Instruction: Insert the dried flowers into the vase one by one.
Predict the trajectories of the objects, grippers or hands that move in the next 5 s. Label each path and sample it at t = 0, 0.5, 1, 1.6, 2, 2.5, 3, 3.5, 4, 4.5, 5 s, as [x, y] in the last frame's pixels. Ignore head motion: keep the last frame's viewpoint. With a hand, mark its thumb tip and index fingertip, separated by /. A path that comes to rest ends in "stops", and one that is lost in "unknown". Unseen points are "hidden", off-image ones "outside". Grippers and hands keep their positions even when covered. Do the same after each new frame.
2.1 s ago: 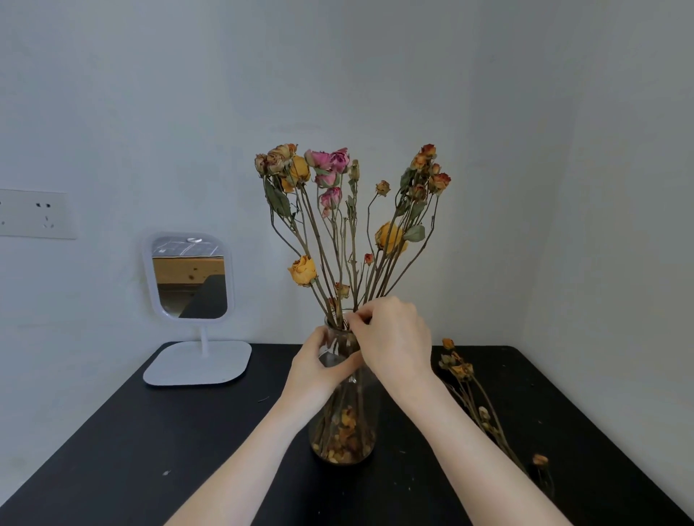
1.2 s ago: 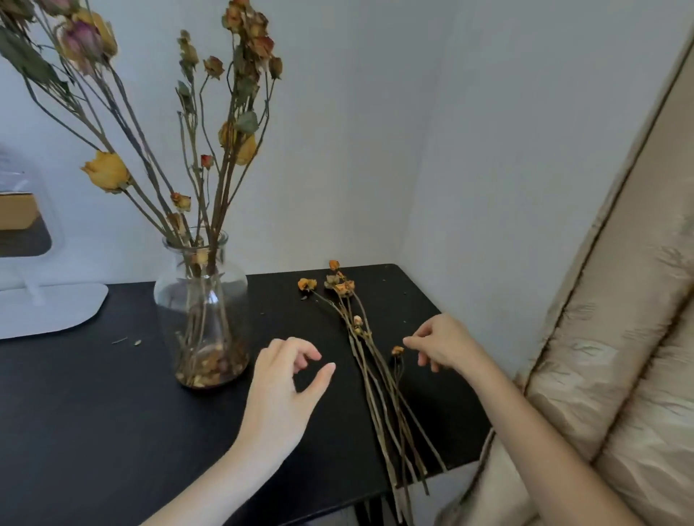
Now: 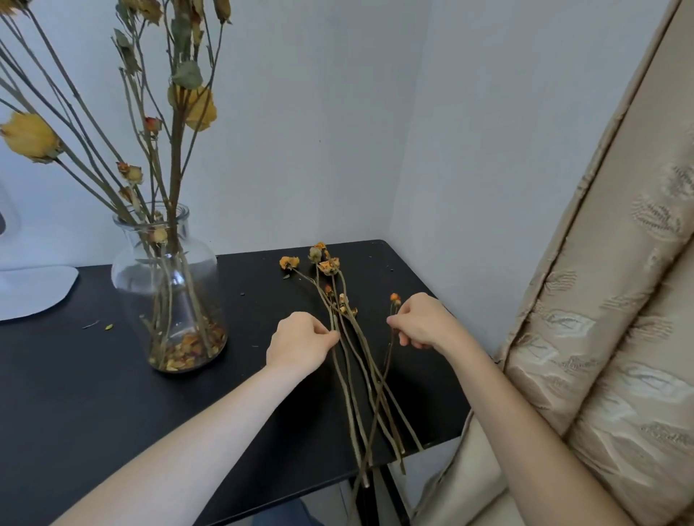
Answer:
dried cream rose: [337, 358] [311, 338] [271, 187] outside outside outside [124, 119] [97, 107] stops
small red-orange dried rose: [380, 396] [367, 375] [314, 327] [265, 338] [267, 340] [266, 332] [266, 331] [230, 214] outside [73, 105] [129, 195]
left hand: [337, 329]/[335, 342] [314, 300]/[314, 313] [235, 276]/[239, 278] outside outside [124, 149]/[125, 152] [144, 179]/[150, 179] [179, 250]/[131, 212] [182, 245]/[158, 211] [180, 246]/[155, 209] [176, 247]/[157, 216]
right hand: [389, 317]/[394, 334] [389, 281]/[389, 299] [365, 238]/[359, 249] [315, 238]/[313, 245] [313, 243]/[310, 252] [305, 245]/[304, 252] [298, 249]/[296, 254] [301, 145]/[287, 158] outside [84, 34]/[103, 50] [125, 138]/[137, 141]

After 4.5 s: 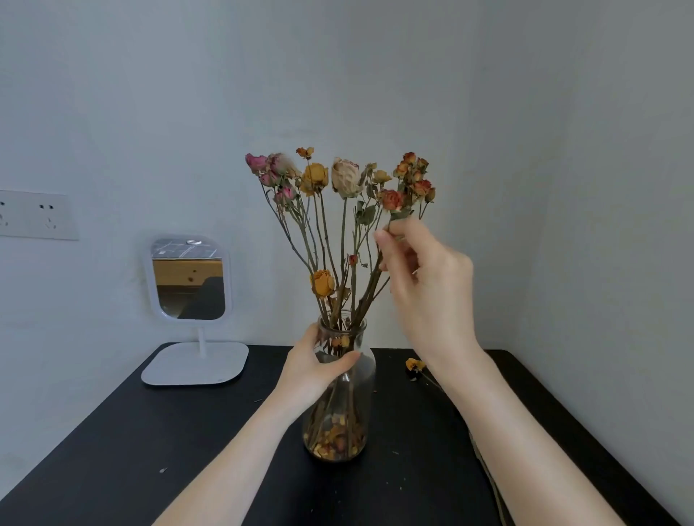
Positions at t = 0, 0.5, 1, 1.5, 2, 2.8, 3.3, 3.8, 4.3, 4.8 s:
small red-orange dried rose: [374, 277] [350, 315] [345, 320] [343, 307] stops
large dried yellow rose: [497, 465] [497, 465] [497, 465] [497, 465] [497, 465] [503, 467] [489, 462] [488, 439] [512, 382] [449, 297]
dried orange rosebud on long stem: [510, 470] [510, 470] [510, 470] [510, 470] [510, 470] [522, 481] [534, 462] [548, 444] [545, 416] [514, 397]
left hand: [359, 350]/[339, 316] [358, 351]/[340, 322] [360, 351]/[340, 322] [339, 366]/[300, 332] [466, 459]/[464, 468] [483, 422]/[479, 443] [477, 415]/[480, 428] [480, 386]/[486, 395] [505, 342]/[521, 356] [463, 349]/[461, 361]
right hand: [380, 234]/[379, 237] [352, 275]/[352, 274] [347, 295]/[351, 293] [418, 354]/[422, 360] [525, 442]/[527, 443] [489, 437]/[497, 453] [502, 426]/[504, 439] [515, 406]/[516, 420] [515, 369]/[514, 376] [490, 352]/[483, 353]

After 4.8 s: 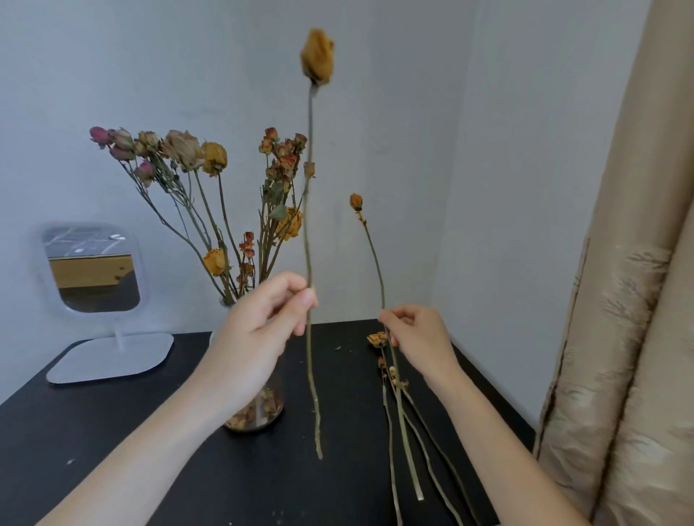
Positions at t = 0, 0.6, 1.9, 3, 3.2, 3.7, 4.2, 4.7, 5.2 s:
clear glass vase: [260, 396] [260, 396] [260, 396] [252, 375] [250, 375] [247, 378] [238, 382] stops
large dried yellow rose: [308, 255] [14, 158] [227, 172] [222, 236] stops
dried orange rosebud on long stem: [390, 342] [365, 338] [341, 335] [335, 334] [334, 331] [356, 216] [373, 182] [364, 165] [342, 143]
left hand: [311, 295]/[321, 309] [117, 207]/[135, 223] [241, 214]/[244, 225] [272, 313]/[233, 303] [268, 316]/[244, 304] [271, 324]/[242, 305] [259, 327]/[236, 302] [250, 323]/[232, 300] [252, 321]/[225, 298]
right hand: [381, 309]/[377, 312] [358, 304]/[357, 307] [339, 304]/[338, 306] [334, 311]/[334, 314] [336, 309]/[335, 310] [352, 243]/[343, 247] [367, 210]/[352, 213] [355, 200]/[337, 204] [334, 189]/[315, 195]

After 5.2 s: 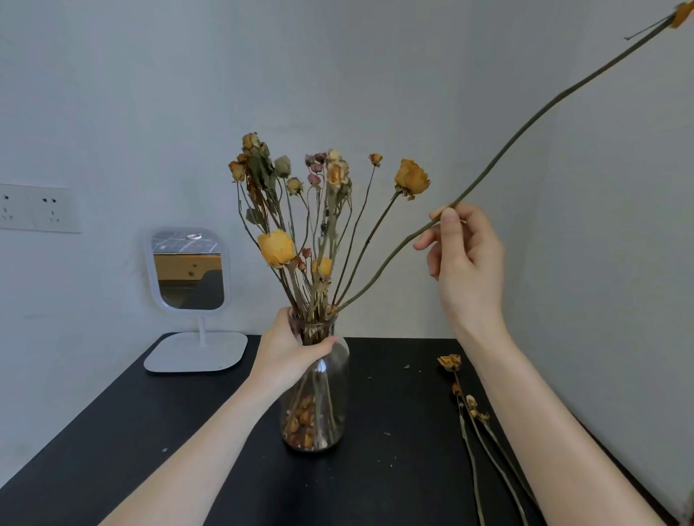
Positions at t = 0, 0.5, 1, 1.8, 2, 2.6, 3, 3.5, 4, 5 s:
dried orange rosebud on long stem: [493, 163] [415, 142] [353, 149] [316, 238] [320, 251] [312, 263] [309, 240] stops
small dark red dried rosebud: [471, 453] [471, 453] [471, 453] [471, 453] [471, 453] [471, 453] [471, 453] [471, 453] [476, 477] [356, 337]
dried sprig with small pale buds: [504, 456] [504, 456] [504, 456] [504, 456] [504, 456] [504, 456] [504, 456] [504, 456] [533, 502] [474, 400]
left hand: [336, 335]/[309, 308] [333, 342]/[318, 316] [331, 344]/[317, 311] [330, 344]/[320, 312] [330, 343]/[318, 310] [327, 347]/[322, 311] [325, 350]/[305, 303] [428, 445]/[424, 414] [468, 431]/[453, 434] [365, 357]/[365, 356]
right hand: [449, 208]/[430, 214] [382, 206]/[369, 212] [350, 196]/[338, 204] [308, 281]/[318, 289] [309, 260]/[313, 276] [308, 275]/[308, 279] [323, 278]/[323, 277] [498, 382]/[497, 385] [491, 444]/[497, 445] [446, 356]/[449, 359]

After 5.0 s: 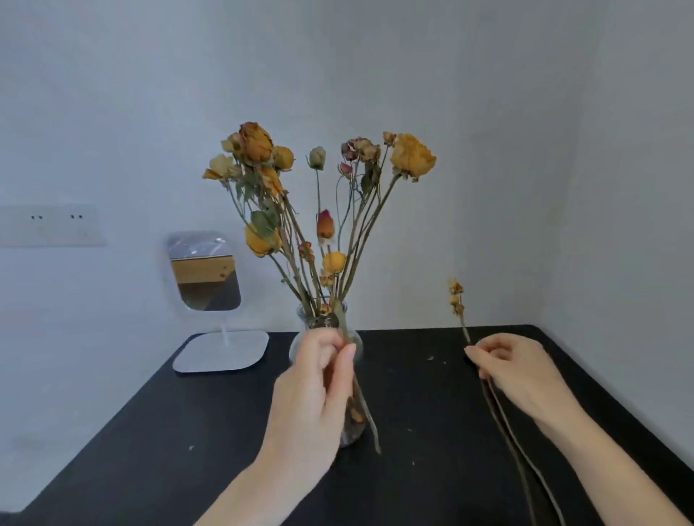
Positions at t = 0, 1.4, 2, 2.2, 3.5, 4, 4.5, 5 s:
clear glass vase: [345, 380] [345, 380] [345, 380] [328, 388] [320, 380] [321, 382] [320, 379] [324, 384]
small dark red dried rosebud: [345, 336] [319, 282] [302, 275] [302, 275] [302, 275] [302, 275] [302, 275] hidden
dried sprig with small pale buds: [491, 396] [429, 380] [427, 376] [417, 340] [349, 266] [333, 288] stops
left hand: [356, 356]/[359, 355] [318, 277]/[311, 274] [314, 315]/[289, 314] [348, 330]/[309, 306] [339, 329]/[312, 300] [339, 331]/[315, 303] [336, 329]/[313, 300] [334, 334]/[316, 302]
right hand: [462, 348]/[466, 351] [413, 332]/[417, 336] [413, 330]/[414, 333] [419, 294]/[418, 292] [352, 260]/[353, 263] [335, 280]/[332, 279] [378, 300]/[376, 294] [494, 419]/[518, 421]

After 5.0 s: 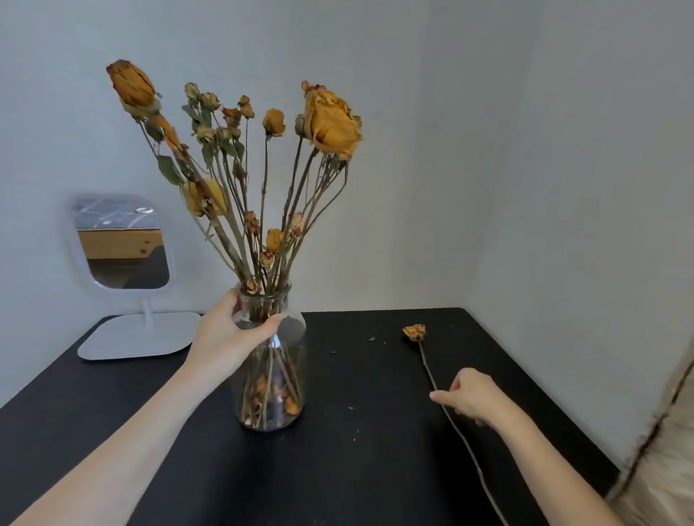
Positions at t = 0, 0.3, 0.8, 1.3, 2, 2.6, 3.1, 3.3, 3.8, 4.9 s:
clear glass vase: [269, 367] [270, 373] [268, 370] [258, 372] [250, 381] stops
dried pale yellow rose: [450, 418] [439, 401] [434, 391] [426, 339] [420, 269] [436, 185] [393, 93] [329, 85] [267, 105] [247, 256]
left hand: [282, 314]/[262, 281] [280, 323]/[264, 288] [290, 316]/[251, 279] [288, 309]/[253, 279] [270, 324]/[251, 287] [270, 320]/[244, 281] [273, 322]/[241, 278] [274, 321]/[242, 280] [274, 323]/[239, 282] [275, 326]/[245, 285]
right hand: [430, 392]/[450, 393] [433, 406]/[444, 405] [422, 402]/[435, 398] [412, 328]/[415, 332] [403, 286]/[402, 291] [406, 232]/[402, 233] [368, 178]/[363, 182] [323, 170]/[318, 178] [277, 162]/[279, 180] [243, 286]/[252, 294]

